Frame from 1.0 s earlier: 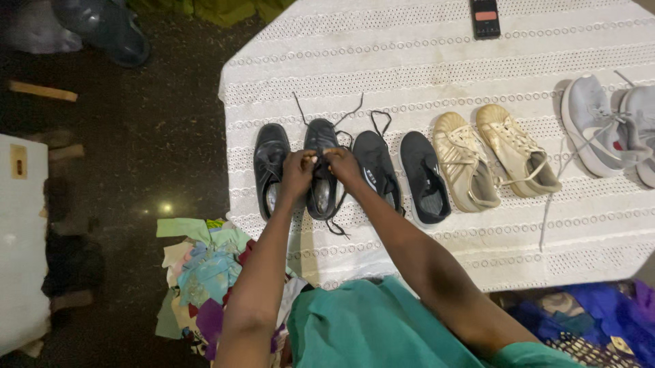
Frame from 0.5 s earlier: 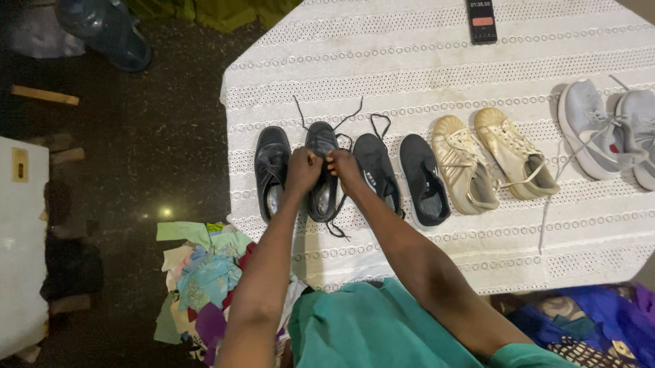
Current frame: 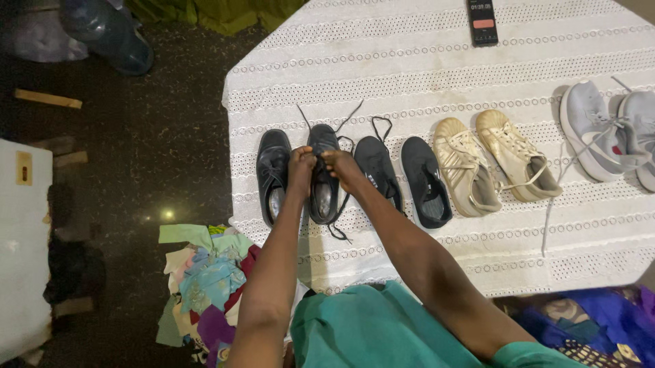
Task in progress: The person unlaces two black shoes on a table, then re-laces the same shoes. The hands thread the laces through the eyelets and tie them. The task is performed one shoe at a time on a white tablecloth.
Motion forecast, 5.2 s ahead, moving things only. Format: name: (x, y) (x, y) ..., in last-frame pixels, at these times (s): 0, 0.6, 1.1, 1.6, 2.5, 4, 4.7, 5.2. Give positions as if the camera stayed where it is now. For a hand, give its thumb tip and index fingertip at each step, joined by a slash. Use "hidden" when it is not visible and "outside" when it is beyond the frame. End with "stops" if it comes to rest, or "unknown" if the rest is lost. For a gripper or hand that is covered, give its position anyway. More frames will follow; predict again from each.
black shoelace: (320, 156) (305, 148) (307, 157) (316, 165) (321, 165) (325, 157) (321, 164) (323, 167)
left hand: (314, 158)/(310, 149) (279, 120)/(276, 107) (287, 128)/(282, 111) (310, 167)/(311, 163) (316, 165)/(314, 160) (312, 160)/(308, 153) (243, 160)/(239, 146) (322, 177)/(316, 159)
right hand: (323, 153)/(320, 157) (326, 155)/(333, 159) (325, 170)/(328, 162) (325, 172)/(330, 167) (332, 169)/(331, 165) (346, 146)/(346, 151) (389, 122)/(395, 113) (327, 183)/(333, 153)

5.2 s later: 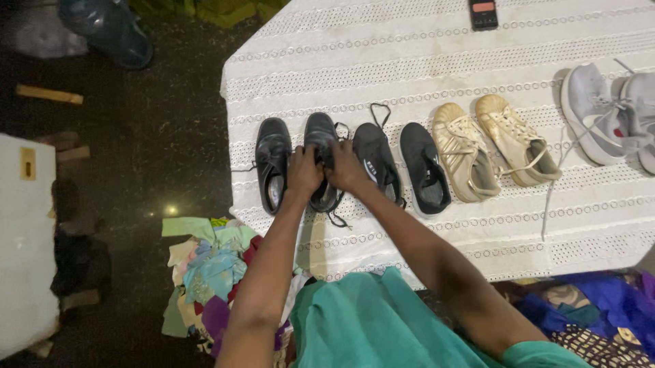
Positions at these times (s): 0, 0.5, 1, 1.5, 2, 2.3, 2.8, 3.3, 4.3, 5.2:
black shoelace: (320, 154) (318, 154) (312, 156) (313, 155) (318, 146) (323, 144) (317, 143) (314, 146) (324, 155) (315, 136)
left hand: (320, 164)/(314, 147) (312, 159)/(304, 148) (311, 162)/(304, 153) (311, 160)/(303, 151) (313, 156)/(312, 143) (318, 140)/(317, 139) (303, 127)/(310, 124) (275, 150)/(281, 160) (313, 144)/(311, 141) (302, 126)/(303, 124)
right hand: (324, 170)/(331, 140) (326, 167)/(331, 144) (317, 160)/(314, 144) (316, 157)/(313, 141) (323, 144)/(327, 138) (332, 150)/(330, 140) (319, 134)/(314, 134) (320, 146)/(323, 136) (329, 170)/(337, 153) (319, 130)/(317, 125)

